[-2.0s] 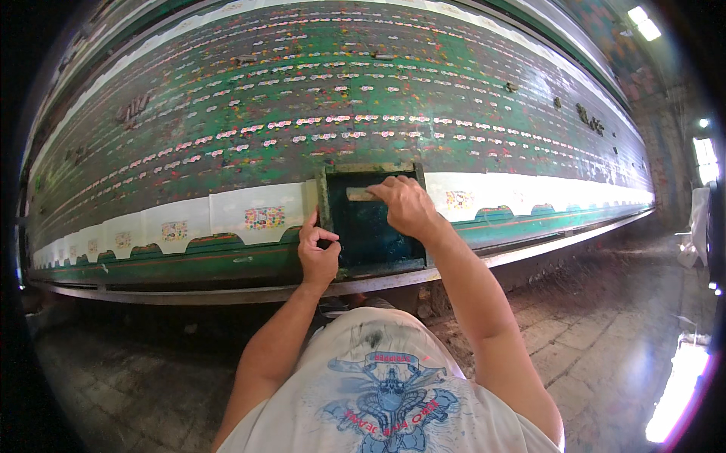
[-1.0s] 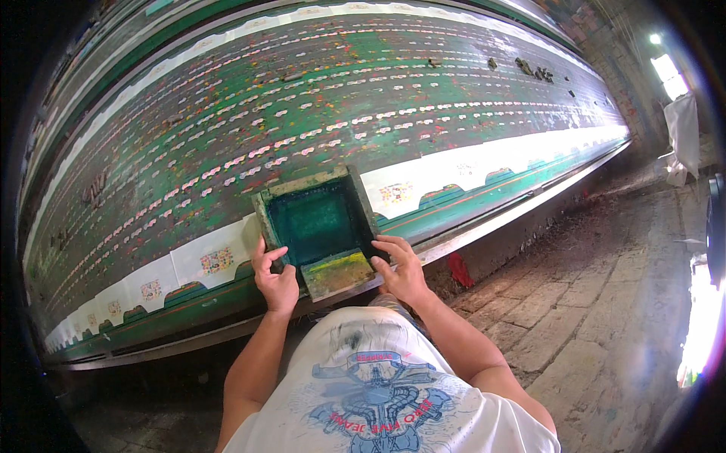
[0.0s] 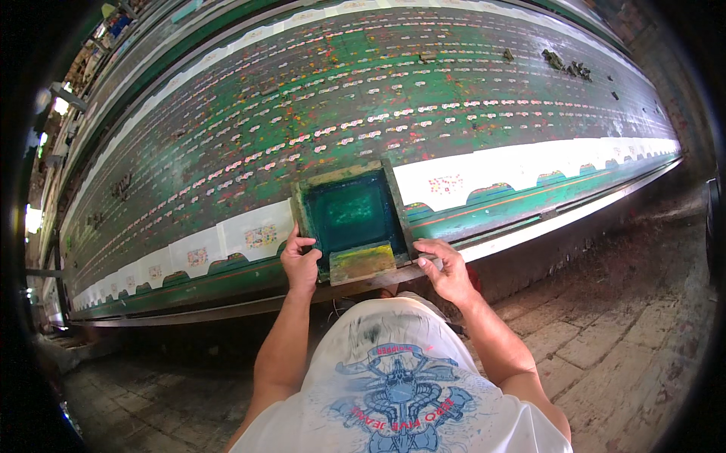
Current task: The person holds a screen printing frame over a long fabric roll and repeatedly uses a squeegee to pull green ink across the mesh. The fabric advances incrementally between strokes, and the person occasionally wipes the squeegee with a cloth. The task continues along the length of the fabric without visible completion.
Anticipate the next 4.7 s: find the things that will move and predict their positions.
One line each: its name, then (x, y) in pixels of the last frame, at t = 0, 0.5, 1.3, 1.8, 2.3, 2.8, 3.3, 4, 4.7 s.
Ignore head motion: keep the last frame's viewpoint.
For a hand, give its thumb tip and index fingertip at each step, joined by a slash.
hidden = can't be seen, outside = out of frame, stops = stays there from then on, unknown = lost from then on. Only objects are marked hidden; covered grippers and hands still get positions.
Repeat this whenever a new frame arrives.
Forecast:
square wooden screen printing frame: (352, 220) (348, 224) (363, 227) (359, 222) (356, 221) (405, 202) (445, 195) (436, 195) (445, 200)
flat paint-stained wooden squeegee: (363, 264) (361, 263) (348, 195) (353, 253) (354, 261) (419, 247) (456, 234) (455, 229) (443, 184)
left hand: (318, 252)/(313, 243) (316, 254)/(309, 247) (321, 244)/(313, 225) (320, 242)/(310, 221) (321, 251)/(316, 229) (369, 239)/(369, 222) (404, 228)/(401, 216) (402, 230)/(399, 222) (413, 229)/(412, 225)
right hand: (419, 261)/(417, 247) (409, 268)/(403, 253) (363, 200)/(347, 191) (367, 264)/(354, 249) (369, 277)/(366, 255) (459, 241)/(459, 225) (498, 230)/(497, 215) (462, 239)/(454, 230) (458, 193)/(444, 182)

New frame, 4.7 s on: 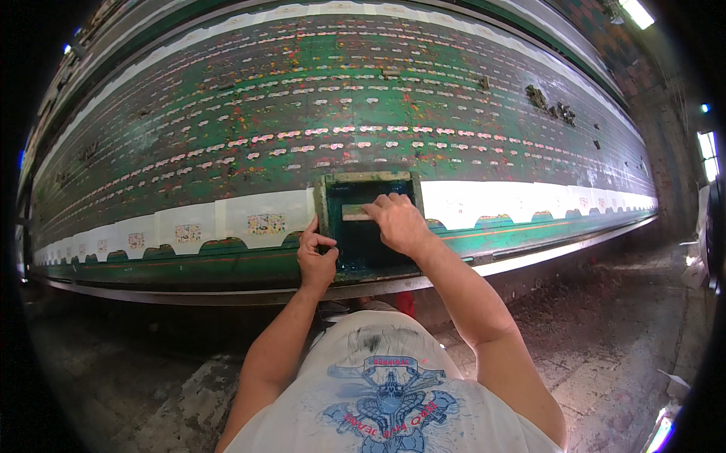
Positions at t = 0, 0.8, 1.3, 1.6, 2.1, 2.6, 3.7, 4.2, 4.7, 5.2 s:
square wooden screen printing frame: (371, 226) (373, 219) (450, 212) (457, 213) (441, 217) (452, 218) (453, 217) (505, 210) (520, 212) (505, 214)
flat paint-stained wooden squeegee: (368, 212) (379, 264) (452, 252) (457, 251) (468, 253) (463, 213) (466, 254) (507, 245) (521, 244) (519, 241)
left hand: (333, 250)/(332, 246) (331, 244)/(331, 241) (406, 234)/(408, 230) (410, 237)/(410, 230) (407, 239)/(407, 232) (417, 239)/(418, 235) (419, 239)/(423, 224) (468, 231)/(474, 222) (482, 233)/(487, 225) (481, 235)/(485, 227)
right hand: (383, 223)/(370, 209) (405, 269)/(409, 248) (485, 253)/(487, 239) (494, 257)/(496, 243) (473, 269)/(470, 254) (475, 216)/(464, 210) (475, 267)/(473, 249) (533, 240)/(535, 230) (545, 246)/(548, 236) (526, 244)/(521, 237)

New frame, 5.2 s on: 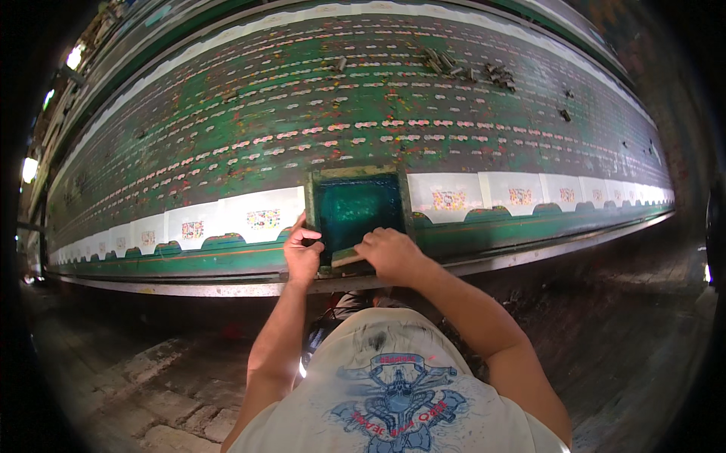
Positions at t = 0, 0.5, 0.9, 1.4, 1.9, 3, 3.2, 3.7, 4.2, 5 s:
square wooden screen printing frame: (360, 220) (366, 221) (363, 221) (365, 220) (409, 210) (442, 212) (442, 211) (450, 211) (450, 210) (506, 205)
flat paint-stained wooden squeegee: (357, 256) (360, 192) (360, 237) (361, 260) (415, 255) (450, 247) (452, 233) (449, 189) (456, 246) (512, 242)
left hand: (321, 246)/(319, 238) (327, 245)/(325, 241) (326, 246)/(325, 242) (323, 244)/(323, 241) (367, 236)/(368, 234) (403, 238)/(404, 233) (407, 237)/(407, 233) (414, 235)/(415, 235) (414, 233)/(416, 233) (471, 226)/(476, 223)
right hand: (373, 260)/(362, 251) (378, 200)/(362, 189) (378, 246)/(361, 232) (372, 283)/(367, 259) (450, 255)/(454, 238) (462, 260)/(451, 247) (468, 236)/(457, 230) (468, 195)/(450, 185) (467, 255)/(456, 241) (539, 240)/(540, 227)

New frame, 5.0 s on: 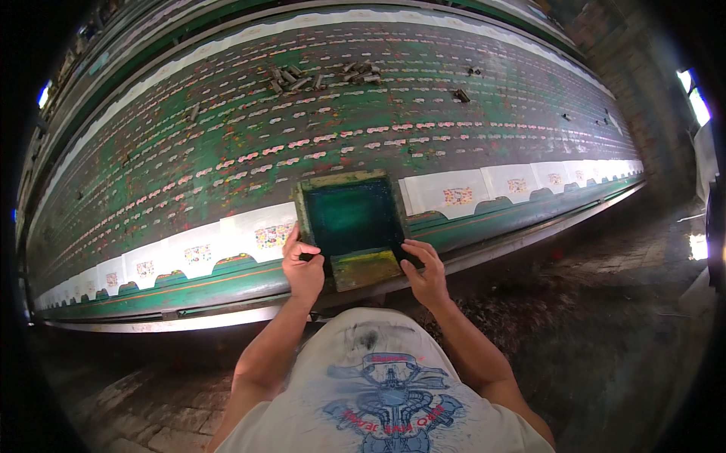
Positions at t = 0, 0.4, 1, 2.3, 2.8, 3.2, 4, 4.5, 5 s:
square wooden screen printing frame: (353, 226) (374, 226) (374, 225) (376, 224) (410, 215) (457, 207) (461, 208) (453, 209) (460, 207)
flat paint-stained wooden squeegee: (365, 270) (383, 266) (380, 262) (382, 266) (421, 259) (466, 244) (471, 244) (470, 238) (457, 180)
left hand: (318, 255)/(316, 254) (332, 258)/(329, 254) (337, 257)/(335, 253) (339, 253)/(339, 251) (370, 247)/(371, 246) (417, 236)/(418, 232) (422, 238)/(423, 236) (424, 238)/(426, 235) (432, 234)/(433, 234)
right hand: (404, 262)/(404, 246) (430, 257)/(428, 242) (398, 270)/(382, 260) (393, 282)/(382, 263) (456, 256)/(457, 241) (499, 244)/(499, 229) (501, 245)/(500, 233) (485, 241)/(472, 233) (473, 182)/(458, 175)

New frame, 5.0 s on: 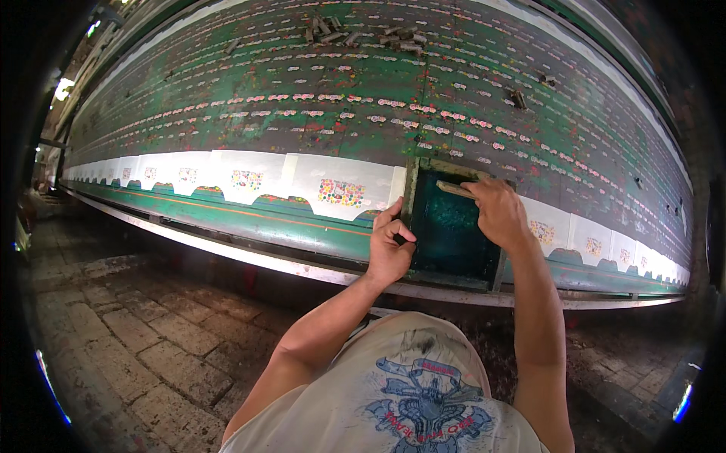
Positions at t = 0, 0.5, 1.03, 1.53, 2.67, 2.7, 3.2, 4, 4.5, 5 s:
square wooden screen printing frame: (456, 225) (456, 219) (457, 224) (457, 226) (540, 246) (540, 247) (530, 241) (533, 243) (533, 242) (556, 243)
flat paint-stained wooden squeegee: (463, 191) (450, 262) (449, 272) (449, 273) (532, 287) (532, 287) (535, 281) (542, 229) (534, 279) (548, 285)
left hand: (411, 242)/(408, 243) (410, 239)/(413, 237) (409, 237)/(417, 213) (396, 240)/(406, 229) (490, 258)/(494, 254) (490, 258)/(494, 253) (490, 254)/(496, 250) (495, 249)/(502, 242) (496, 248)/(504, 233) (510, 254)/(520, 246)
right hand: (482, 202)/(466, 186) (464, 272)/(450, 255) (445, 299)/(446, 273) (491, 298)/(494, 285) (556, 311)/(563, 307) (555, 312)/(562, 308) (538, 294)/(537, 281) (554, 238)/(543, 225) (539, 291)/(535, 275) (574, 292)/(578, 280)

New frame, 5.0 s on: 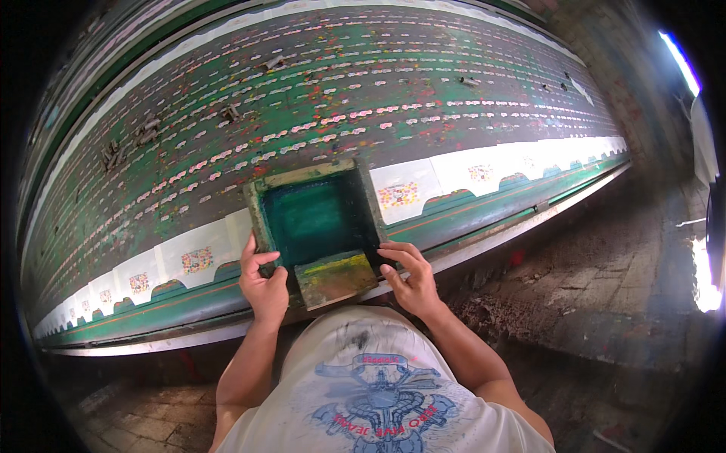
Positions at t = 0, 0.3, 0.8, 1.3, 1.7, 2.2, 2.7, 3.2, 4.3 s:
square wooden screen printing frame: (319, 228) (386, 207) (399, 206) (394, 207) (402, 207) (399, 210) (400, 209) (452, 187) (471, 187)
flat paint-stained wooden squeegee: (336, 279) (404, 253) (414, 249) (411, 244) (394, 169) (406, 224) (416, 248) (468, 230) (500, 215)
left hand: (278, 267)/(275, 256) (342, 246)/(341, 236) (356, 247)/(350, 240) (359, 243)/(357, 237) (359, 236)/(354, 219) (360, 239)/(357, 224) (362, 243)/(361, 220) (413, 225)/(417, 209) (447, 218)/(450, 209)
right hand: (380, 269)/(380, 251) (444, 246)/(443, 231) (460, 242)/(458, 228) (429, 251)/(415, 238) (412, 171)/(396, 165) (429, 225)/(409, 216) (430, 266)/(423, 244) (500, 220)/(497, 208) (511, 227)/(500, 214)

